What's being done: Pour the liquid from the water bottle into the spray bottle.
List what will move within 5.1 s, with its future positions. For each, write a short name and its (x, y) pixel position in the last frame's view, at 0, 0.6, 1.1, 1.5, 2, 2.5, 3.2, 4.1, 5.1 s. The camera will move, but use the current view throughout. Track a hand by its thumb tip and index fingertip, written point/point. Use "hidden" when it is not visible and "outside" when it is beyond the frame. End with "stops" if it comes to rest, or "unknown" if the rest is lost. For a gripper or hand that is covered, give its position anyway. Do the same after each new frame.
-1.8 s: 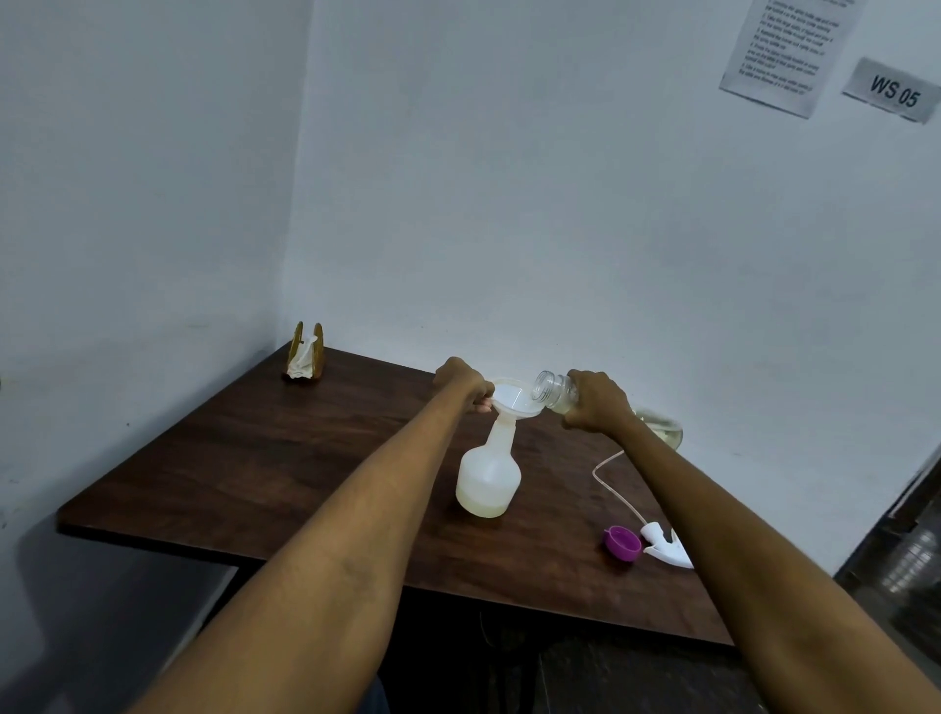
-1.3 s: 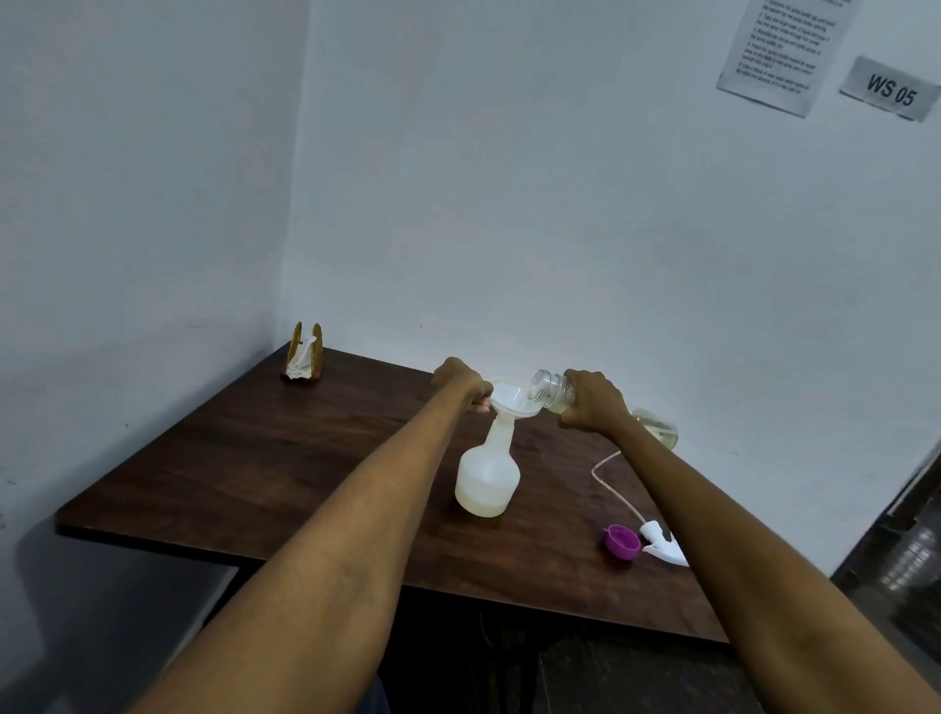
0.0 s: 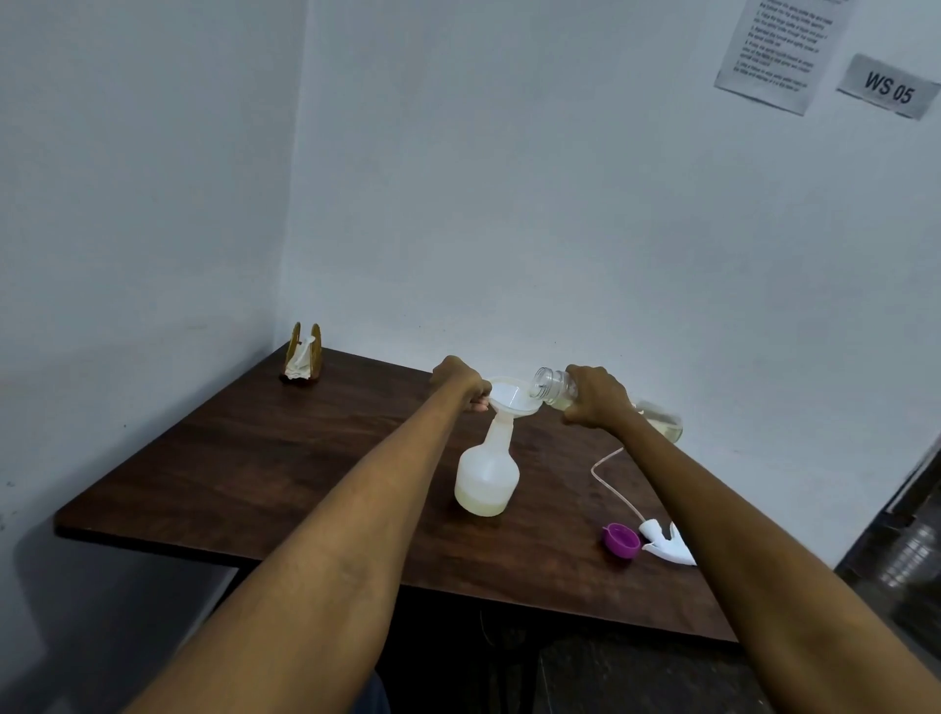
clear plastic water bottle: (607, 405) (597, 416) (592, 414) (595, 413) (602, 409) (603, 407) (597, 416) (601, 408) (590, 414)
right hand: (570, 413)/(573, 394) (561, 419)/(572, 404) (550, 417)/(568, 405) (555, 414)/(568, 402) (565, 414)/(570, 396) (570, 412)/(571, 392) (564, 417)/(572, 403) (566, 411)/(568, 395) (554, 407)/(566, 402)

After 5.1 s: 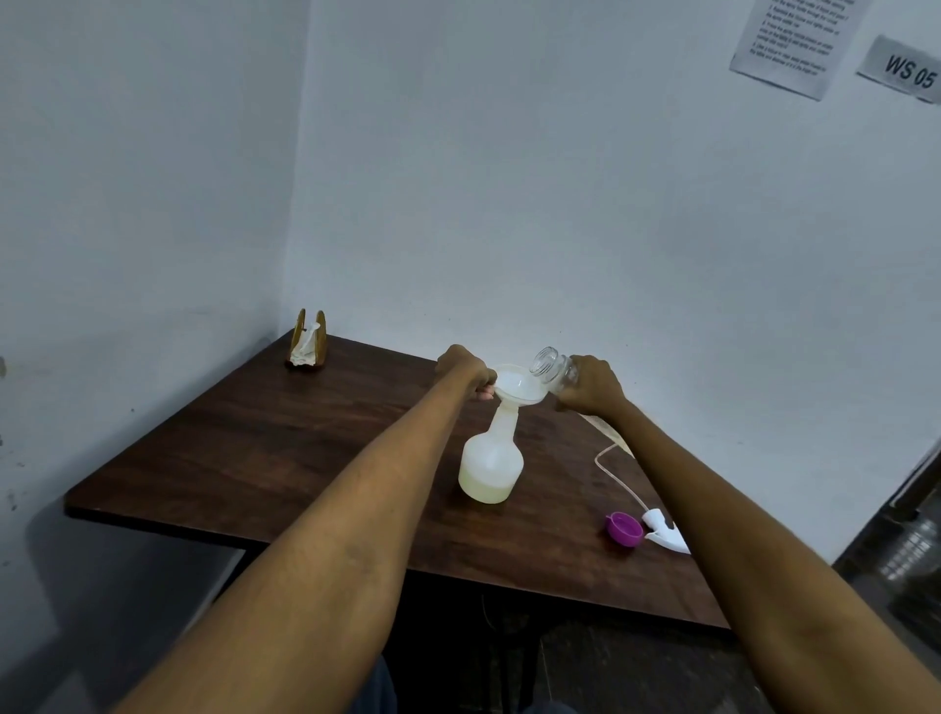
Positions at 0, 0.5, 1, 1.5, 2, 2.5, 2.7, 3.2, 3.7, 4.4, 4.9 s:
clear plastic water bottle: (595, 403) (594, 414) (591, 410) (606, 395) (610, 393) (613, 394) (611, 397) (590, 416) stops

